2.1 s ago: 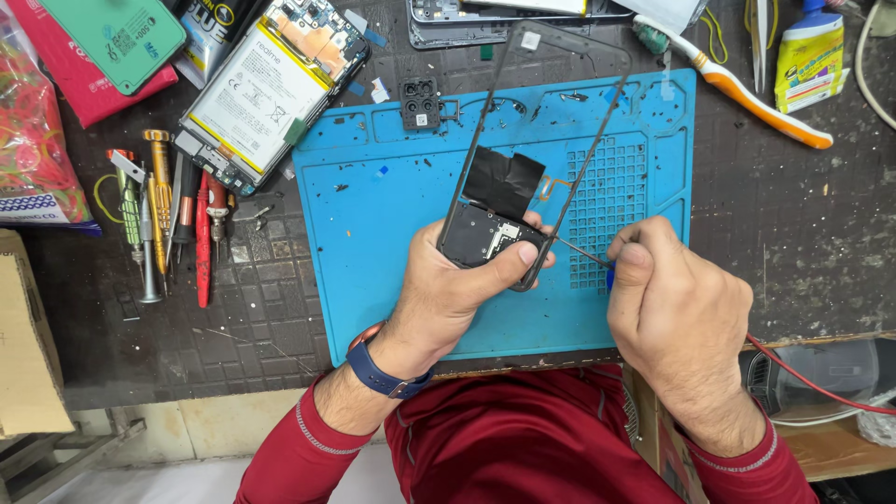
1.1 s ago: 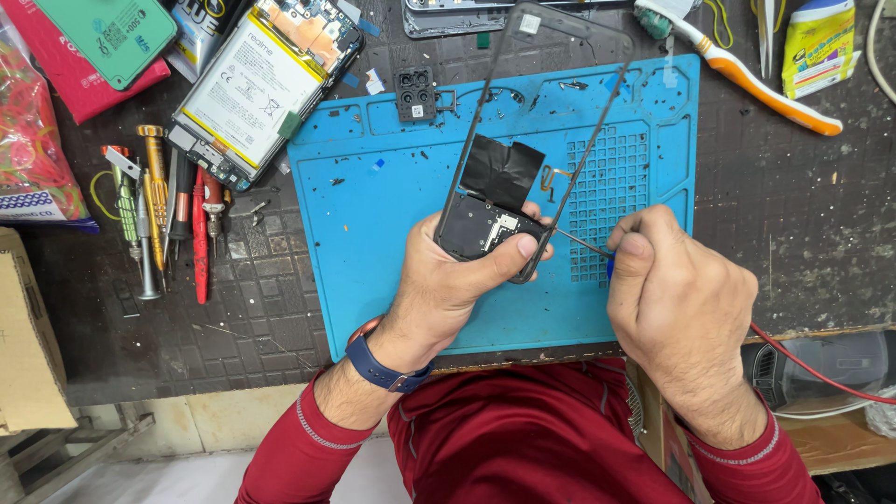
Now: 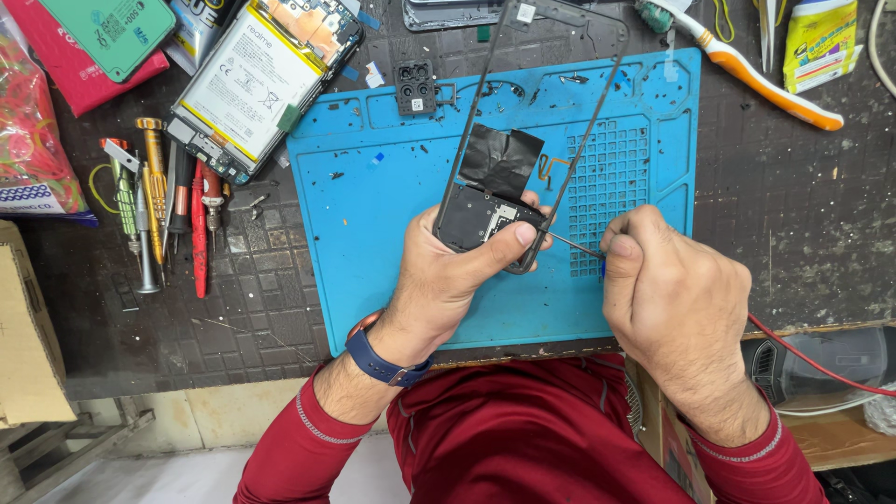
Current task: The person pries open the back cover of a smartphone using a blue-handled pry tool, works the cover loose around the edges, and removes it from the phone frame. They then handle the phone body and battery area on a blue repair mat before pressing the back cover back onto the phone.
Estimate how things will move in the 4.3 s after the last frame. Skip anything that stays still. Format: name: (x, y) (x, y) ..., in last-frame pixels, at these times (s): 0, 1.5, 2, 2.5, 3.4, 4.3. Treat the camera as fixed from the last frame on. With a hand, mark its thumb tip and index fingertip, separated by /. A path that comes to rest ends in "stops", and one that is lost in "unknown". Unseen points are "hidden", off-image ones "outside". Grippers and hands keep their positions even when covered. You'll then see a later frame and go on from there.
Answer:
black phone midframe: (529, 134) (514, 128) (509, 129) (509, 121) stops
blue-handled corded pry tool: (610, 265) (660, 299) (661, 297) (664, 288) stops
left hand: (527, 233)/(531, 201) (512, 231)/(517, 198) (508, 231)/(513, 197) (511, 227)/(513, 194) stops
right hand: (617, 227)/(619, 242) (606, 248)/(612, 263) (608, 245)/(615, 261) (610, 236)/(616, 255) stops

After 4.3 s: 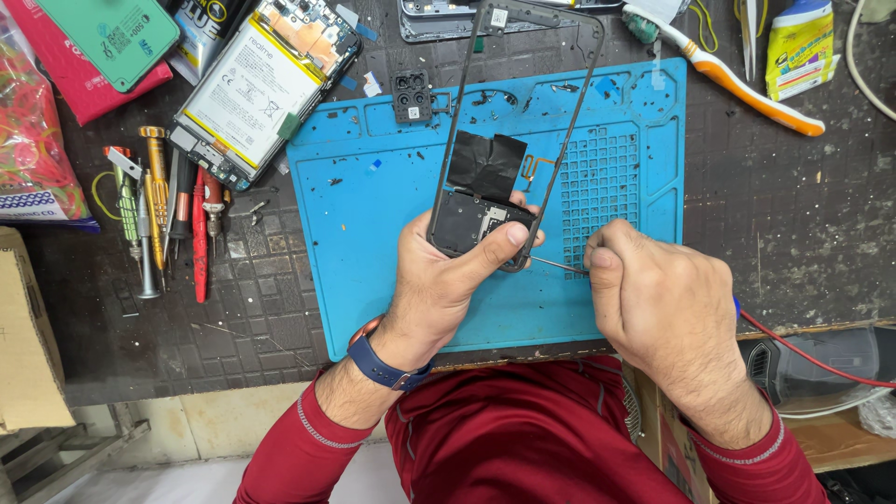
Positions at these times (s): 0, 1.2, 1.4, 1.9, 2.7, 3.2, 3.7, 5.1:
black phone midframe: (517, 137) (514, 134) (510, 129) (495, 126) (417, 201) (497, 220) (495, 155) (495, 155)
blue-handled corded pry tool: (647, 286) (648, 287) (648, 291) (655, 310) outside outside (885, 280) outside
left hand: (516, 229)/(518, 200) (519, 226)/(518, 197) (520, 226)/(519, 196) (491, 236)/(493, 198) (281, 464)/(253, 333) (359, 394)/(272, 147) (558, 296)/(526, 265) outside
right hand: (596, 244)/(604, 261) (594, 247)/(605, 261) (588, 257)/(603, 265) (588, 267)/(600, 275) (761, 501)/(768, 475) (727, 428)/(774, 420) (683, 211)/(714, 232) outside

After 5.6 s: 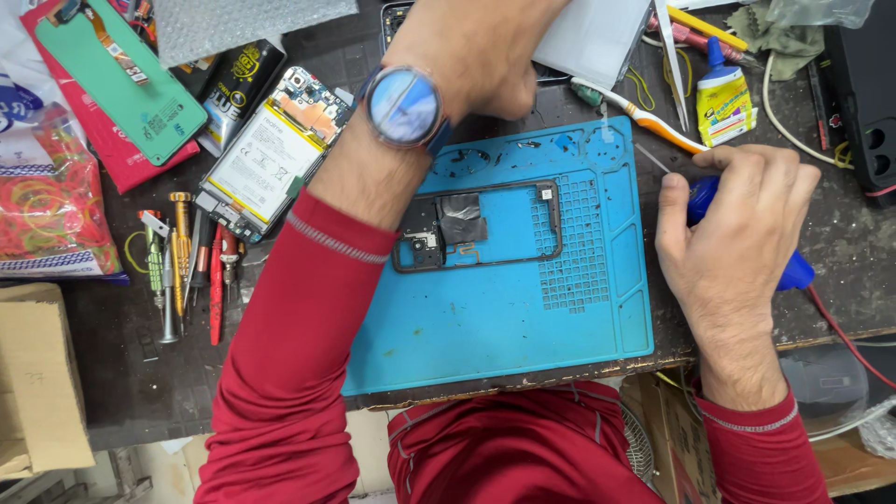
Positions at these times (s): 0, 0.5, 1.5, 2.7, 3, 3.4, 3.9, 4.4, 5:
blue-handled corded pry tool: (742, 228) (761, 201) (739, 239) stops
dark phone back cover: hidden hidden (551, 177) (608, 187) (602, 194) (613, 227) (598, 253) (599, 271) (674, 284)
white translucent protective sleeve: (591, 35) (576, 81) (546, 175) (500, 118) (500, 115) (511, 182) (511, 171) (531, 185) (595, 166)
right hand: (680, 188)/(711, 173) (697, 153)/(746, 133) (584, 188)/(591, 171) (595, 199)/(608, 199) (599, 212)/(622, 218) (600, 222)/(626, 210) (583, 223)/(600, 227) (607, 265)/(641, 265) (649, 272)/(669, 276)

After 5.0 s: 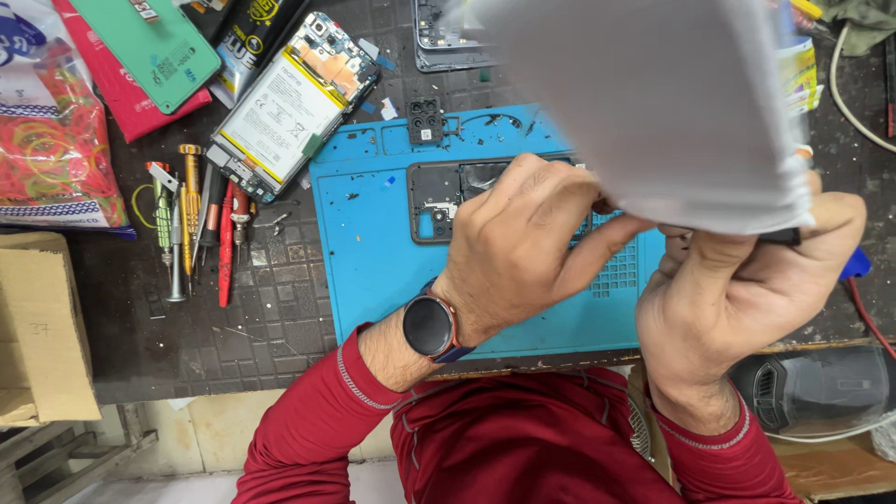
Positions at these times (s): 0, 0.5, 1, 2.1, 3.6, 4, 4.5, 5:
blue-handled corded pry tool: (851, 262) (851, 262) (851, 262) (851, 262) (851, 262) (851, 262) (851, 262) (822, 190)
dark phone back cover: (756, 235) (724, 235) (715, 230) (822, 207) (757, 232) (701, 236) (731, 260) (569, 164)
white translucent protective sleeve: (658, 105) (741, 103) (672, 98) (659, 206) hidden hidden hidden hidden
left hand: (639, 214)/(610, 181) (622, 199)/(617, 182) (617, 210)/(613, 189) (545, 155)/(522, 135) unknown
right hand: (732, 217)/(744, 229) (666, 208)/(714, 171) (637, 240)/(644, 243) (789, 207)/(779, 200) (822, 295)/(843, 329) (757, 281)/(769, 305) (771, 236)/outside (778, 237)/(821, 200)

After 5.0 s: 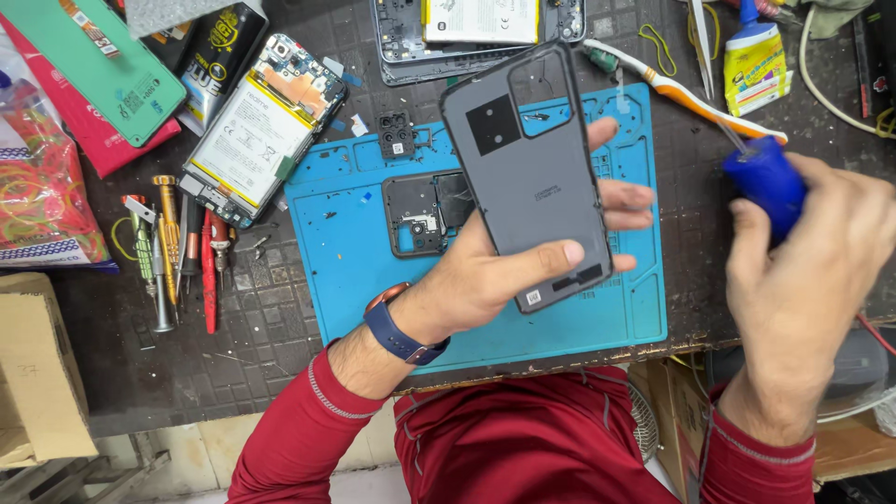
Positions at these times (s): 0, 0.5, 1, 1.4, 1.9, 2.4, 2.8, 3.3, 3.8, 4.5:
blue-handled corded pry tool: (773, 192) (591, 327) (573, 321) (572, 307) (584, 316) (676, 290) (689, 271) (665, 287) (791, 263) (673, 292)
dark phone back cover: (528, 178) (478, 143) (479, 145) (479, 145) (481, 143) (581, 360) (548, 294) (541, 320) (356, 239) (500, 140)
left hand: (565, 248)/(592, 141) (386, 150)/(546, 125) (407, 150)/(542, 143) (406, 149)/(543, 144) (405, 150)/(546, 130) (556, 267)/(576, 201) (530, 258)/(503, 241) (512, 311)/(469, 276) (340, 165)/(296, 167) (480, 106)/(566, 114)
right hand: (753, 228)/(791, 190) (574, 342)/(598, 283) (559, 338)/(577, 279) (566, 333)/(575, 266) (573, 332)/(588, 278) (655, 324)/(678, 243) (668, 284)/(681, 223) (648, 307)/(651, 243) (747, 268)/(782, 231) (656, 297)/(677, 243)

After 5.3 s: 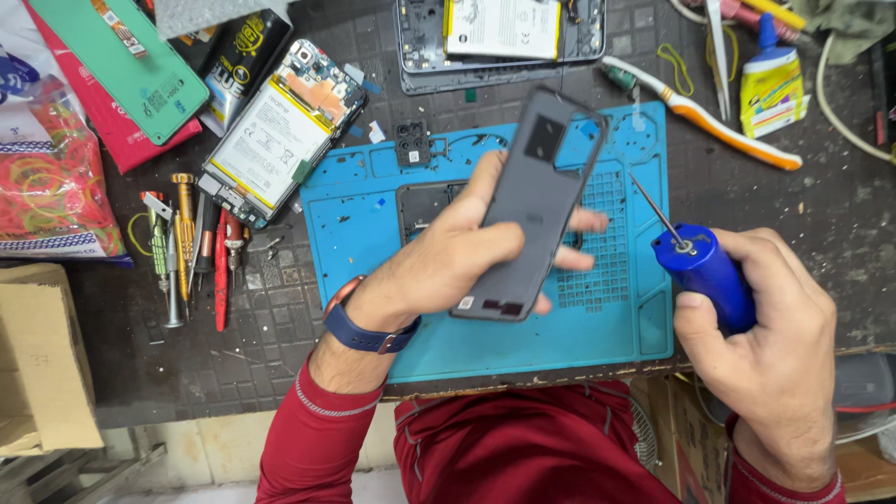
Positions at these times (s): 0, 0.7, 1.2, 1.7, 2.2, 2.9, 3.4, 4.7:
blue-handled corded pry tool: (708, 277) (653, 263) (645, 271) (633, 270) (632, 269) (634, 272) (635, 278) (633, 295)
dark phone back cover: (532, 203) (498, 192) (495, 192) (498, 195) (497, 194) (484, 188) (474, 181) (435, 172)
left hand: (522, 231)/(550, 159) (507, 203)/(544, 178) (506, 201)/(536, 182) (503, 205)/(533, 181) (500, 204)/(530, 180) (493, 193)/(528, 166) (478, 187)/(518, 152) (440, 188)/(505, 115)
right hand: (682, 280)/(705, 241) (627, 283)/(632, 225) (618, 287)/(622, 232) (609, 289)/(612, 232) (608, 289)/(604, 229) (608, 292)/(607, 235) (612, 302)/(610, 243) (614, 320)/(625, 257)

